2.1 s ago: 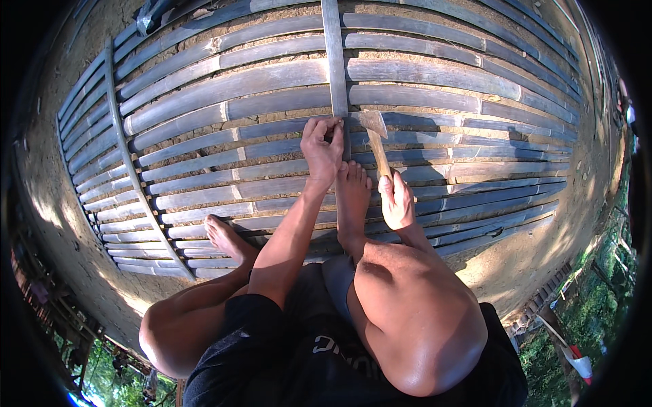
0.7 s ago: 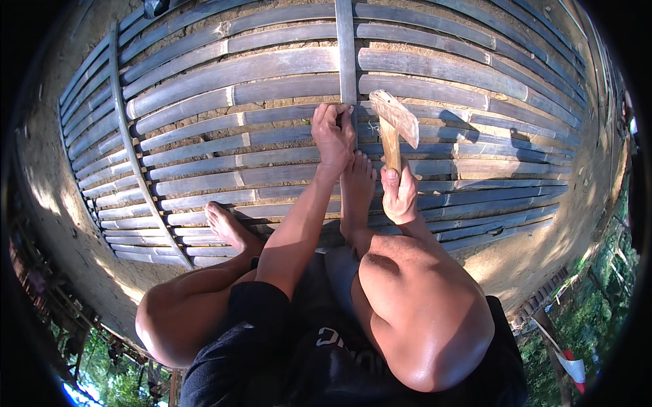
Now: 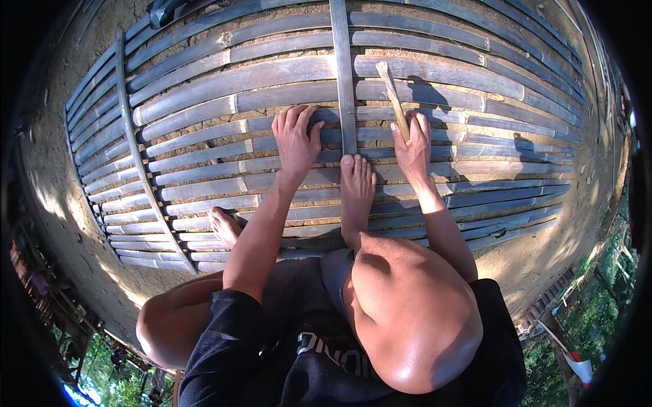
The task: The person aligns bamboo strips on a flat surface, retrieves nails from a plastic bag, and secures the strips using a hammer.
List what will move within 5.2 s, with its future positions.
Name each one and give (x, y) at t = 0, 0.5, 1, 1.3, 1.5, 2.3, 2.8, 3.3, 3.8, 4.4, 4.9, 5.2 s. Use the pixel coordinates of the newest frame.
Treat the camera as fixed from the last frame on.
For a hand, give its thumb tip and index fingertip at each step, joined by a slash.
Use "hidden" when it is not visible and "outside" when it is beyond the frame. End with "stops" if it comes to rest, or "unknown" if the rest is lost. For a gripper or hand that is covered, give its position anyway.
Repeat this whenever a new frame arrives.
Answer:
hatchet-style hammer with wooden handle: (394, 100) (381, 96) (385, 113) (387, 133) (380, 137) (375, 142) (395, 152) (365, 132) (381, 128) (385, 132) (368, 133) (370, 138)
right hand: (393, 127)/(403, 121) (394, 125)/(399, 111) (385, 141)/(391, 136) (391, 157)/(385, 163) (387, 158)/(382, 165) (376, 166)/(371, 172) (382, 165)/(390, 162) (371, 160)/(381, 159) (377, 158)/(386, 158) (379, 161)/(388, 158) (372, 160)/(379, 154) (375, 160)/(382, 155)

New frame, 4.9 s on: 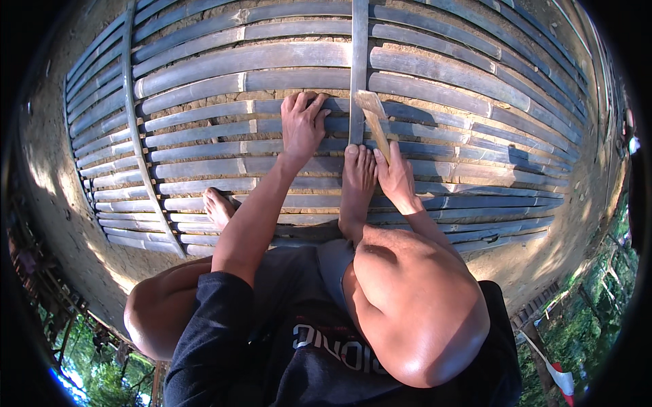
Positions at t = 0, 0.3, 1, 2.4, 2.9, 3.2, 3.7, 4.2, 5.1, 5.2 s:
hatchet-style hammer with wooden handle: (375, 125) (377, 131) (374, 120) (384, 116) (403, 153) (412, 140) (383, 118) (419, 148) (400, 138) (375, 127)
right hand: (376, 153)/(383, 148) (380, 153)/(387, 148) (375, 153)/(383, 144) (388, 146)/(392, 144) (391, 156)/(399, 151) (392, 148)/(395, 141) (388, 152)/(395, 146) (388, 151)/(394, 145) (387, 143)/(395, 136) (387, 142)/(395, 138)

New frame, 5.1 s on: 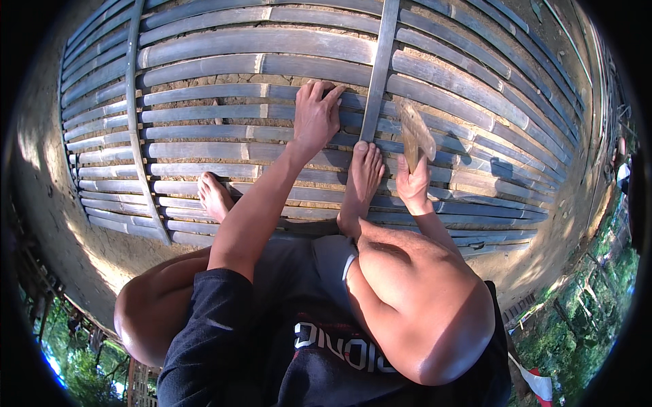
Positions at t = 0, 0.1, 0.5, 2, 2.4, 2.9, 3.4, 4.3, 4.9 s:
hatchet-style hammer with wooden handle: (413, 140) (389, 127) (428, 154) (433, 209) stops
left hand: (337, 102)/(343, 87) (339, 102)/(344, 87) (347, 106)/(346, 89) (328, 89)/(330, 62) (338, 88)/(338, 62) (345, 90)/(342, 65) (342, 88)/(341, 63) (324, 85)/(327, 61) (329, 85)/(329, 61)
right hand: (397, 144)/(404, 139) (396, 143)/(404, 140) (416, 171)/(417, 175) (407, 106)/(421, 93) (397, 101)/(411, 82) (402, 100)/(416, 83) (398, 101)/(413, 83) (386, 98)/(404, 80) (392, 99)/(409, 81)

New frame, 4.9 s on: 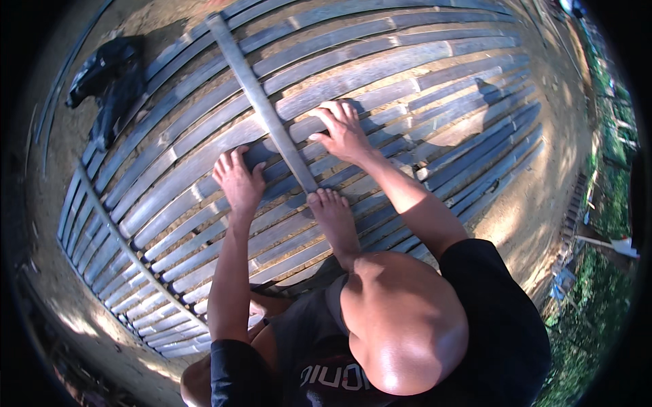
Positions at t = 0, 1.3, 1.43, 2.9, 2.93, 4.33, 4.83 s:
small metal nail: hidden hidden hidden (141, 56) (144, 60) (312, 170) (292, 167)
left hand: (260, 164)/(243, 148) (272, 160)/(254, 144) (275, 163)/(256, 146) (288, 157)/(259, 140) (288, 158)/(258, 140) (310, 186)/(309, 171) (289, 172)/(290, 168)
right hand: (313, 136)/(314, 110) (325, 129)/(325, 110) (325, 124)/(325, 108) (137, 56)/(144, 55) (139, 60)/(146, 59) (319, 171)/(314, 157) (409, 178)/(417, 167)

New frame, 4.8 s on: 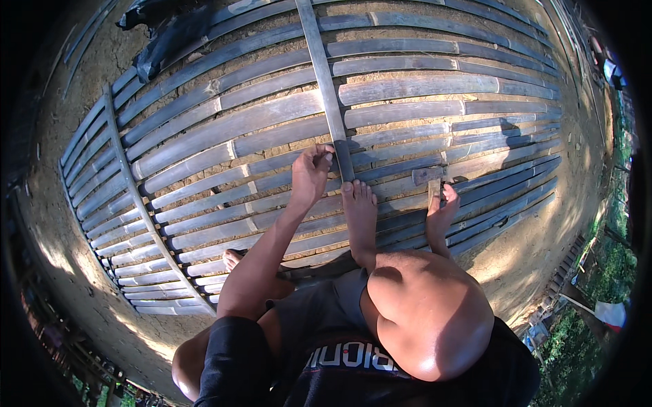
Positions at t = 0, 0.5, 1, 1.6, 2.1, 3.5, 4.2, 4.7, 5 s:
hatchet-style hammer with wooden handle: (433, 192) (432, 189) (433, 190) (433, 190) (432, 190) (307, 290) (334, 241) (408, 174) (410, 171)
small metal nail: (332, 152) (303, 134) (303, 132) (301, 127) (302, 127) (334, 137) (328, 135) (314, 130) (331, 116)
left hand: (329, 155)/(330, 152) (303, 134)/(302, 132) (306, 134)/(304, 129) (304, 131)/(302, 128) (304, 128)/(300, 124) (337, 147)/(336, 141) (329, 144)/(327, 141) (315, 133)/(313, 131) (331, 118)/(329, 120)
right hand: (434, 192)/(443, 184) (418, 204)/(435, 200) (415, 202)/(433, 198) (415, 202)/(433, 199) (417, 202)/(435, 198) (348, 325)/(333, 305) (363, 331)/(358, 311) (408, 188)/(404, 192) (404, 190)/(401, 189)

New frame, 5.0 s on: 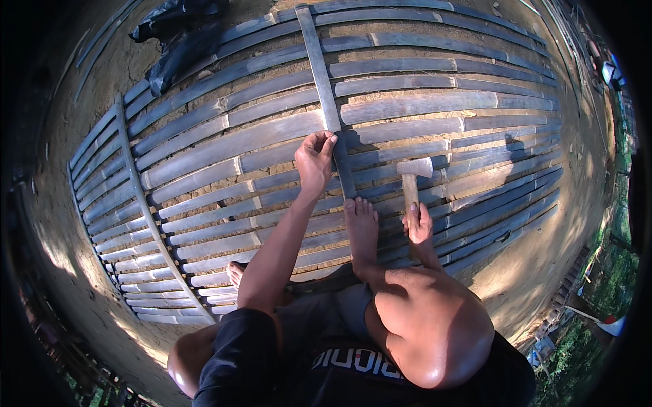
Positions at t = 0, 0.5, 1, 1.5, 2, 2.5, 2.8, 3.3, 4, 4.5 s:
hatchet-style hammer with wooden handle: (411, 188) (397, 183) (393, 170) (387, 168) (364, 163) (362, 159) (359, 157) (368, 160) (381, 158) (390, 153)
left hand: (333, 137)/(332, 139) (332, 140)/(329, 140) (329, 140)/(328, 138) (332, 142)/(331, 141) (332, 143)/(330, 143) (334, 145)/(333, 143) (335, 144)/(334, 144) (332, 145)/(332, 146) (335, 147)/(333, 143) (315, 155)/(308, 135)
right hand: (405, 207)/(403, 206) (400, 200)/(396, 205) (397, 189)/(397, 196) (388, 189)/(393, 180) (371, 185)/(376, 170) (370, 184)/(376, 169) (369, 181)/(375, 166) (369, 184)/(375, 174) (379, 180)/(385, 178) (388, 176)/(394, 174)

